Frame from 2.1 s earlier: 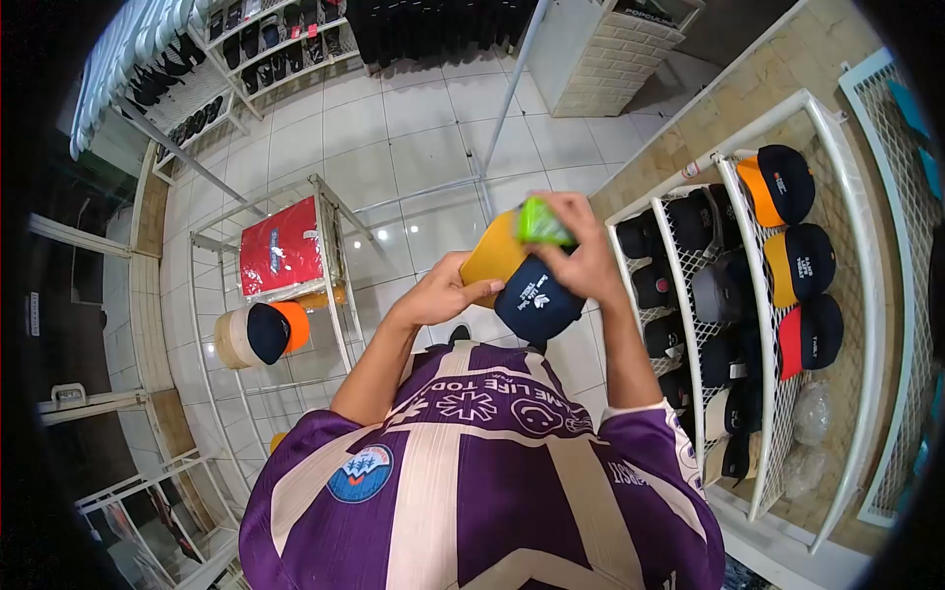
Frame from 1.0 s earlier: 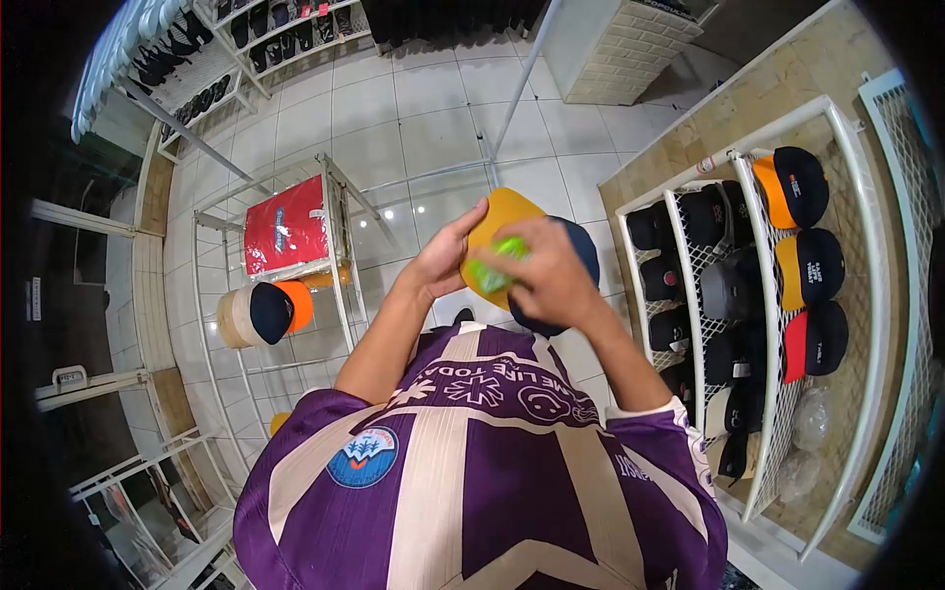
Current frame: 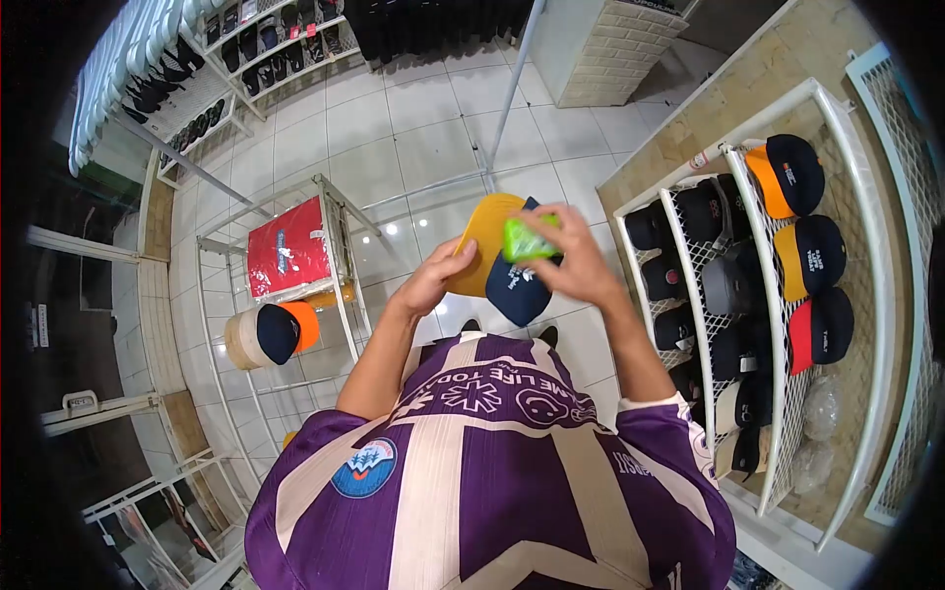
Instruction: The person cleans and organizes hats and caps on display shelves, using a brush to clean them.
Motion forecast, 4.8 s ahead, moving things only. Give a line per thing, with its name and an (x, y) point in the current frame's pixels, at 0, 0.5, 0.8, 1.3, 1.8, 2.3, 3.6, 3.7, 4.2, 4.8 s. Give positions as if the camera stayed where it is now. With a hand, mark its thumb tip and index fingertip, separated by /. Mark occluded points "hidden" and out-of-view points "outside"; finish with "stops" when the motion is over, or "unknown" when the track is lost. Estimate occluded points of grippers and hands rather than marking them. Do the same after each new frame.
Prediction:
navy cap with yellow brim: (506, 261) (519, 259) (529, 244) (512, 265) (501, 265) (535, 286) (606, 457) (616, 467) (659, 458) (639, 479)
green cleaning brush: (532, 239) (598, 209) (612, 240) (551, 216) (562, 227) (541, 313) (666, 444) (661, 420) (665, 464) (681, 452)
left hand: (468, 235)/(492, 232) (478, 265)/(499, 246) (479, 263)/(500, 240) (507, 231)/(525, 230) (484, 232)/(509, 241) (539, 250)/(547, 272) (627, 427)/(627, 431) (637, 435)/(637, 437) (649, 441)/(659, 414) (638, 489)/(652, 466)
right hand: (519, 269)/(510, 223) (581, 225)/(592, 188) (630, 233)/(597, 202) (531, 246)/(537, 186) (545, 240)/(564, 191) (527, 329)/(540, 284) (656, 442)/(686, 424) (652, 420)/(674, 402) (691, 458)/(677, 441) (668, 453)/(698, 436)

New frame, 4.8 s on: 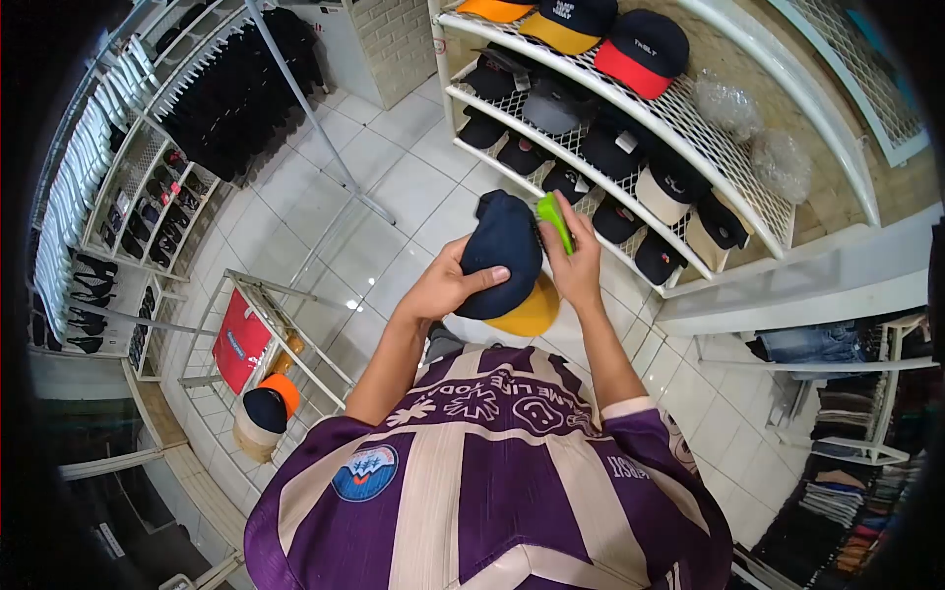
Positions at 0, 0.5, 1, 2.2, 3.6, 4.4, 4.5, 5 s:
navy cap with yellow brim: (505, 265) (501, 277) (504, 265) (495, 262) (507, 249) (494, 277) (499, 269) (488, 241)
green cleaning brush: (554, 223) (518, 223) (532, 215) (512, 217) (557, 231) (498, 225) (526, 205) (551, 219)
left hand: (508, 274)/(513, 247) (505, 275)/(509, 256) (503, 266)/(503, 247) (509, 275)/(510, 249) (496, 269)/(496, 254) (499, 288)/(502, 268) (502, 289)/(504, 267) (477, 258)/(472, 229)
right hand: (538, 232)/(554, 195) (505, 237)/(522, 188) (514, 232)/(535, 179) (499, 235)/(512, 186) (548, 228)/(560, 204) (483, 243)/(487, 200) (510, 215)/(526, 178) (536, 228)/(548, 190)

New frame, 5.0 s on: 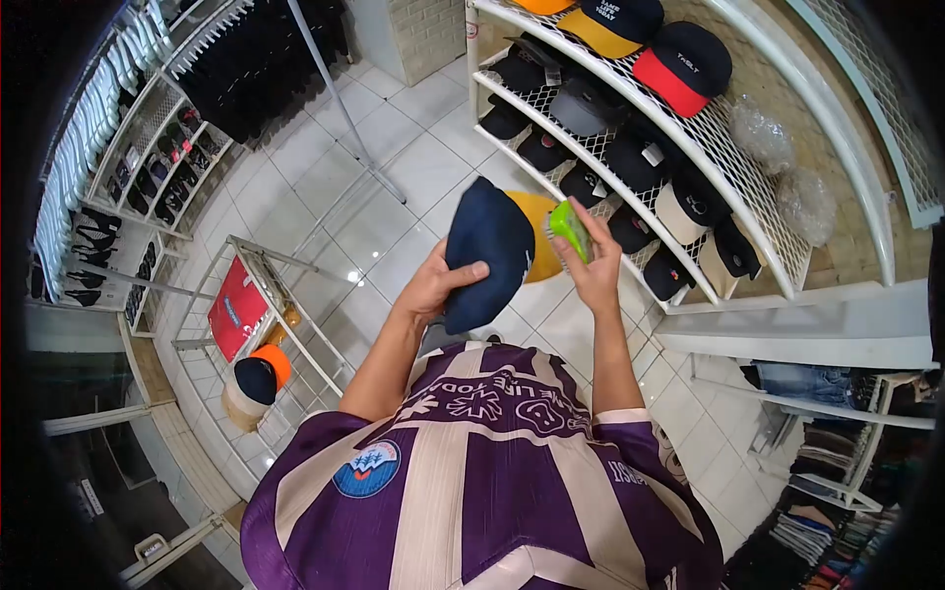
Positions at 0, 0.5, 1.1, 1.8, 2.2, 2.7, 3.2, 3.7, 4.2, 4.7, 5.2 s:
navy cap with yellow brim: (501, 248) (502, 288) (492, 211) (488, 213) (483, 200) (508, 226) (529, 221) (526, 251) (530, 241) (525, 236) (455, 215)
green cleaning brush: (569, 233) (507, 229) (513, 280) (520, 253) (558, 237) (592, 208) (630, 203) (558, 200) (520, 204) (511, 202) (480, 163)
left hand: (487, 266)/(485, 232) (507, 270)/(512, 266) (463, 205)/(478, 205) (463, 201)/(477, 202) (466, 204)/(474, 203) (503, 280)/(545, 256) (477, 232)/(472, 206) (503, 261)/(507, 242) (489, 255)/(493, 232) (500, 257)/(504, 231) (437, 244)/(434, 219)
right hand: (552, 240)/(570, 202) (492, 256)/(510, 201) (491, 298)/(503, 249) (502, 273)/(532, 222) (545, 243)/(554, 220) (554, 217)/(573, 198) (583, 221)/(610, 170) (539, 209)/(583, 169) (506, 212)/(541, 170) (497, 207)/(532, 168) (467, 172)/(489, 130)

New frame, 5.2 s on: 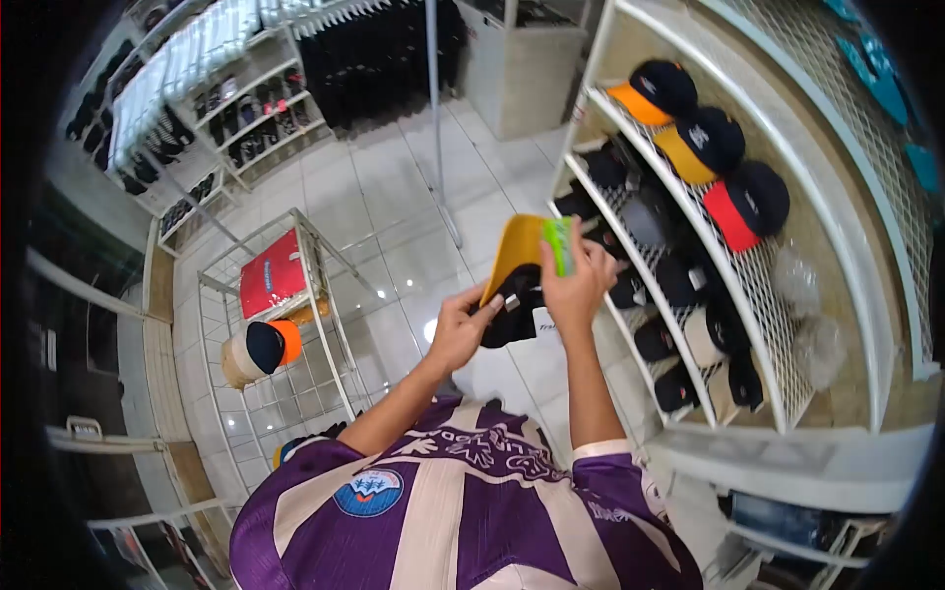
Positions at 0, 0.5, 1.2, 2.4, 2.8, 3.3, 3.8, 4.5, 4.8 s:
navy cap with yellow brim: (524, 280) (434, 272) (322, 300) (328, 312) (343, 314) (355, 317) (353, 314) (363, 320) (336, 294)
green cleaning brush: (560, 245) (412, 234) (332, 232) (336, 275) (359, 263) (335, 291) (370, 261) (339, 292) (447, 232)
left hand: (501, 299)/(505, 277) (401, 256)/(408, 257) (295, 289)/(314, 302) (311, 304)/(323, 318) (322, 306)/(335, 319) (330, 305)/(340, 315) (329, 306)/(336, 318) (336, 307)/(343, 316) (298, 303)/(312, 296)
right hand: (546, 248)/(576, 219) (411, 242)/(416, 194) (326, 261)/(317, 217) (336, 289)/(334, 248) (357, 278)/(357, 241) (339, 309)/(327, 273) (368, 275)/(365, 237) (342, 308)/(330, 272) (439, 232)/(455, 205)

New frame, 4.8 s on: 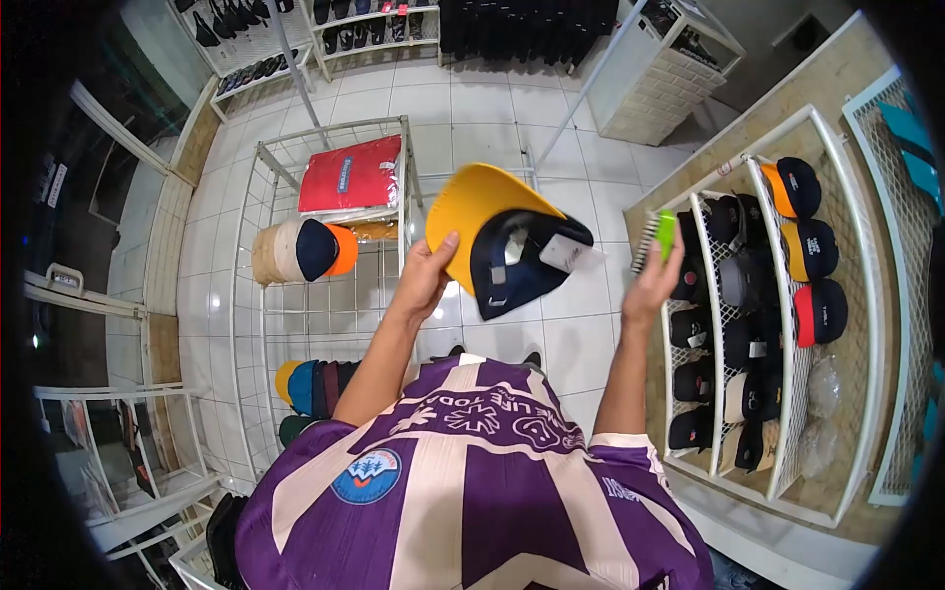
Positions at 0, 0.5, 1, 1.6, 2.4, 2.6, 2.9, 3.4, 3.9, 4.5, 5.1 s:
navy cap with yellow brim: (503, 243) (533, 245) (541, 287) (533, 287) (543, 285) (542, 294) (539, 296) (533, 285) (535, 280) (517, 247) (541, 288)
green cleaning brush: (659, 242) (619, 241) (579, 233) (576, 243) (587, 245) (566, 249) (560, 251) (581, 247) (576, 248) (609, 249) (579, 279)
left hand: (451, 235)/(466, 232) (473, 252)/(491, 246) (521, 264)/(508, 250) (512, 268)/(494, 276) (520, 282)/(514, 275) (527, 285)/(520, 279) (522, 284)/(515, 278) (510, 267)/(499, 268) (514, 278)/(509, 271) (487, 247)/(474, 260) (532, 265)/(539, 251)
right hand: (657, 240)/(672, 221) (582, 245)/(603, 228) (559, 257)/(560, 232) (566, 253)/(605, 215) (574, 245)/(612, 235) (550, 251)/(591, 235) (549, 252)/(590, 238) (565, 246)/(606, 239) (559, 249)/(598, 241) (596, 250)/(625, 243) (571, 298)/(590, 258)

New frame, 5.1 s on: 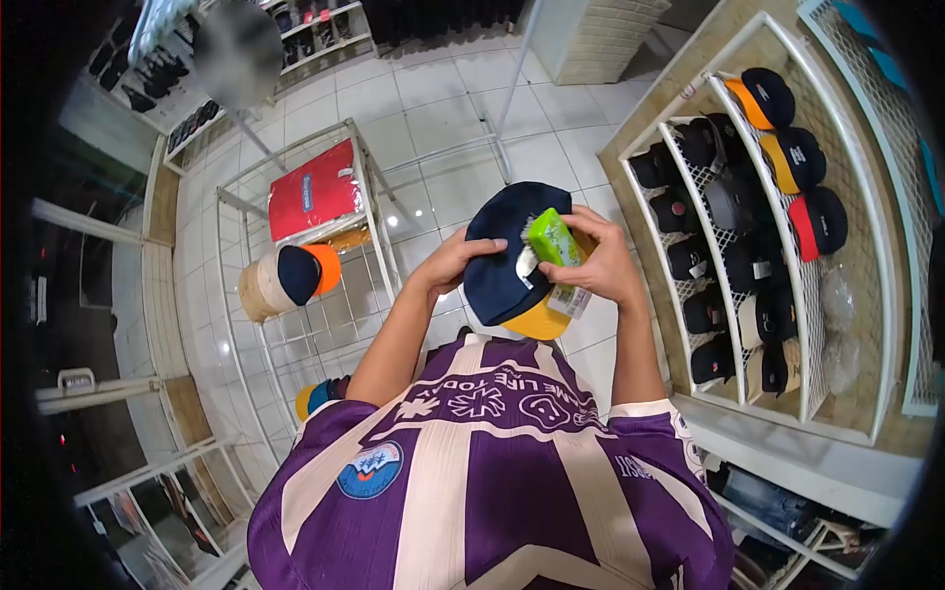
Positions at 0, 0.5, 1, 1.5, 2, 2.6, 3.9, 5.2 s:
navy cap with yellow brim: (517, 261) (608, 259) (743, 289) (802, 324) (782, 317) (784, 328) (801, 317) (814, 299)
green cleaning brush: (554, 243) (642, 216) (777, 283) (899, 294) stops
crumpled clear plastic wad: (837, 295) (837, 295) (837, 295) (837, 295) (837, 295) (837, 295) (834, 290) (816, 285)
left hand: (501, 240)/(508, 222) (586, 262)/(601, 225) (722, 280)/(735, 263) (808, 287)/(799, 287) (787, 276)/(783, 281) (762, 327)/(758, 324) (792, 291)/(786, 289) (801, 295)/(796, 291)
right hand: (548, 265)/(560, 219) (628, 218)/(671, 194) (771, 284)/(797, 277) (900, 298)/(909, 292) (768, 339)/(783, 307) (796, 326)/(814, 308) (823, 295)/(847, 288) (797, 304)/(817, 300)

